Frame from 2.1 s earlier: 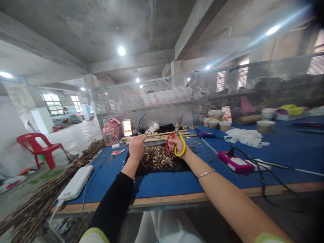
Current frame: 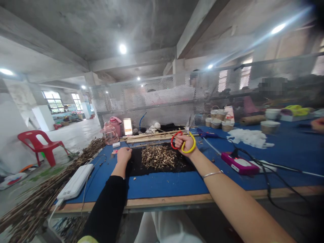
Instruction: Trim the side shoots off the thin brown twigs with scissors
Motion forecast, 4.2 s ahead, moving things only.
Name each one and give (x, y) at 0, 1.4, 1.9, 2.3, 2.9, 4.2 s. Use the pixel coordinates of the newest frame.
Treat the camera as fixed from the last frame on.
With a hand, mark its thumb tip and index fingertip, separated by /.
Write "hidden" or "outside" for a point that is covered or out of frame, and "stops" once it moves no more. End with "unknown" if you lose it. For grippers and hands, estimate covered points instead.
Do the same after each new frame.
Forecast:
scissors with red and yellow handles: (185, 135) (166, 143) (164, 145) (164, 145) (164, 147) (174, 142)
thin brown twig with side shoots: hidden (146, 130) (146, 138) (147, 138) (145, 138) (148, 136)
left hand: (131, 149)/(132, 151) (149, 141)/(149, 137) (145, 141)/(147, 137) (145, 141)/(148, 137) (144, 142)/(147, 141) (141, 143)/(143, 143)
right hand: (177, 137)/(181, 137) (162, 150)/(166, 145) (158, 151)/(164, 153) (160, 150)/(166, 154) (162, 151)/(169, 157) (168, 148)/(174, 150)

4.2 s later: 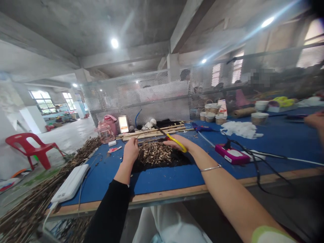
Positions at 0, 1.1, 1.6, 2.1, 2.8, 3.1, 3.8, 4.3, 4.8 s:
scissors with red and yellow handles: (170, 138) (161, 138) (164, 137) (162, 156) (162, 144) stops
thin brown twig with side shoots: (143, 133) (144, 142) (145, 142) (133, 140) (142, 143) stops
left hand: (137, 141)/(139, 141) (153, 139)/(153, 142) (144, 137)/(144, 143) (133, 138)/(132, 141) (153, 144)/(152, 145) (155, 146)/(154, 147) (154, 145)/(153, 147) (155, 146)/(154, 147) (153, 145)/(152, 145)
right hand: (164, 144)/(170, 145) (153, 147)/(158, 144) (158, 140)/(164, 147) (165, 168)/(163, 161) (157, 150)/(162, 147) (156, 152)/(161, 147) (156, 151)/(162, 149) (156, 152)/(162, 149) (156, 152)/(161, 146)

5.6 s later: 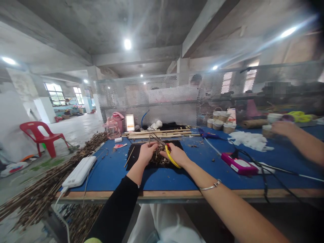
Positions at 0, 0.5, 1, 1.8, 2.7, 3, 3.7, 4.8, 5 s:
scissors with red and yellow handles: (165, 146) (165, 145) (167, 143) (163, 139) (166, 144) (167, 143) (166, 145) stops
right hand: (161, 153)/(167, 148) (162, 151)/(168, 151) (164, 148)/(168, 148) (156, 147)/(159, 145) (161, 151)/(167, 146) (162, 151)/(168, 146) (162, 151)/(167, 147) (161, 151)/(168, 149) (161, 152)/(168, 150)

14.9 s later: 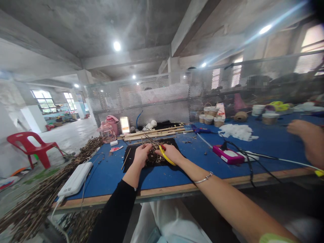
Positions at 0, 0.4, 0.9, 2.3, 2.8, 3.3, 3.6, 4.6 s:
scissors with red and yellow handles: (159, 146) (159, 146) (159, 147) (163, 143) (167, 140) (167, 140) (166, 129) (160, 143)
thin brown twig with side shoots: (143, 144) (141, 144) (143, 144) (140, 143) (138, 143) (143, 141) (146, 140) (150, 140)
left hand: (153, 144)/(152, 146) (152, 144)/(150, 147) (153, 145)/(152, 146) (148, 143)/(146, 142) (145, 140)/(145, 144) unknown
right hand: (156, 152)/(162, 152) (156, 152)/(162, 151) (156, 154)/(161, 151) (161, 147)/(166, 144) (171, 143)/(169, 137) (167, 143)/(168, 137) (163, 131)/(168, 132) (155, 150)/(160, 146)

